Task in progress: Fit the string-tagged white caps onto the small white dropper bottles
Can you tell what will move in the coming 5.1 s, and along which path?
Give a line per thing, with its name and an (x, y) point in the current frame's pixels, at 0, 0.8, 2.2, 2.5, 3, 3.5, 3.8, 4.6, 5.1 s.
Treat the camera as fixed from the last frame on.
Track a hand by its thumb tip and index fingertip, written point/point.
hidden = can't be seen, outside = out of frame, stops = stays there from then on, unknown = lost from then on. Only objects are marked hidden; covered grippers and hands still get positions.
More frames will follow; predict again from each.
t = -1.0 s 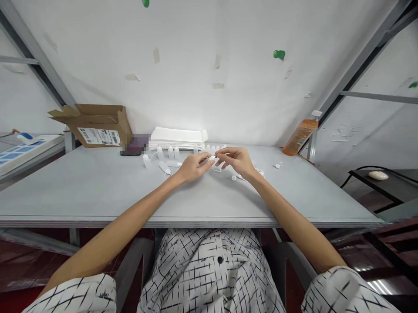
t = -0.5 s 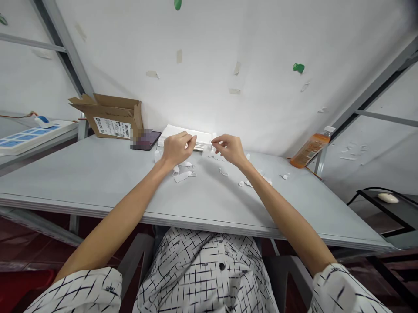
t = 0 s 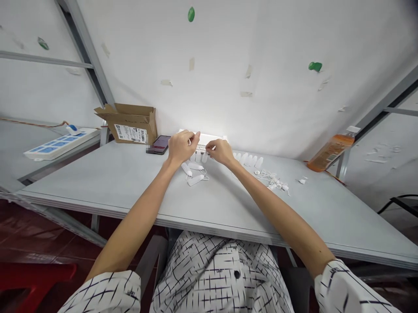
left hand: (198, 132)/(190, 145) (199, 130)/(195, 143) (232, 174)/(231, 171) (229, 173)/(224, 177) (229, 174)/(222, 176) (233, 165)/(229, 168) (238, 168)/(232, 170) stops
right hand: (209, 150)/(205, 151) (221, 144)/(218, 144) (250, 173)/(250, 174) (255, 183)/(255, 182) (245, 178)/(239, 178) (243, 172)/(241, 173) (240, 175)/(238, 176) stops

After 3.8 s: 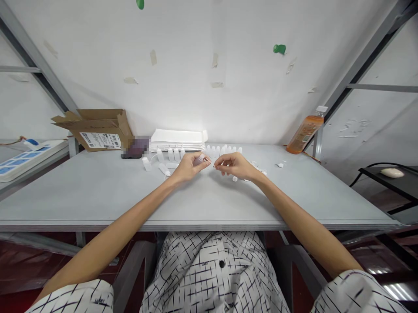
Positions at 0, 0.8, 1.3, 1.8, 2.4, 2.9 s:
small white dropper bottle: (201, 158) (201, 158) (202, 158) (202, 158) (203, 159) (210, 162)
right hand: (216, 169)/(215, 170) (217, 168)/(215, 169) (216, 169)/(214, 170) (216, 170)/(214, 171) (216, 169)/(214, 171) (218, 161)/(218, 160)

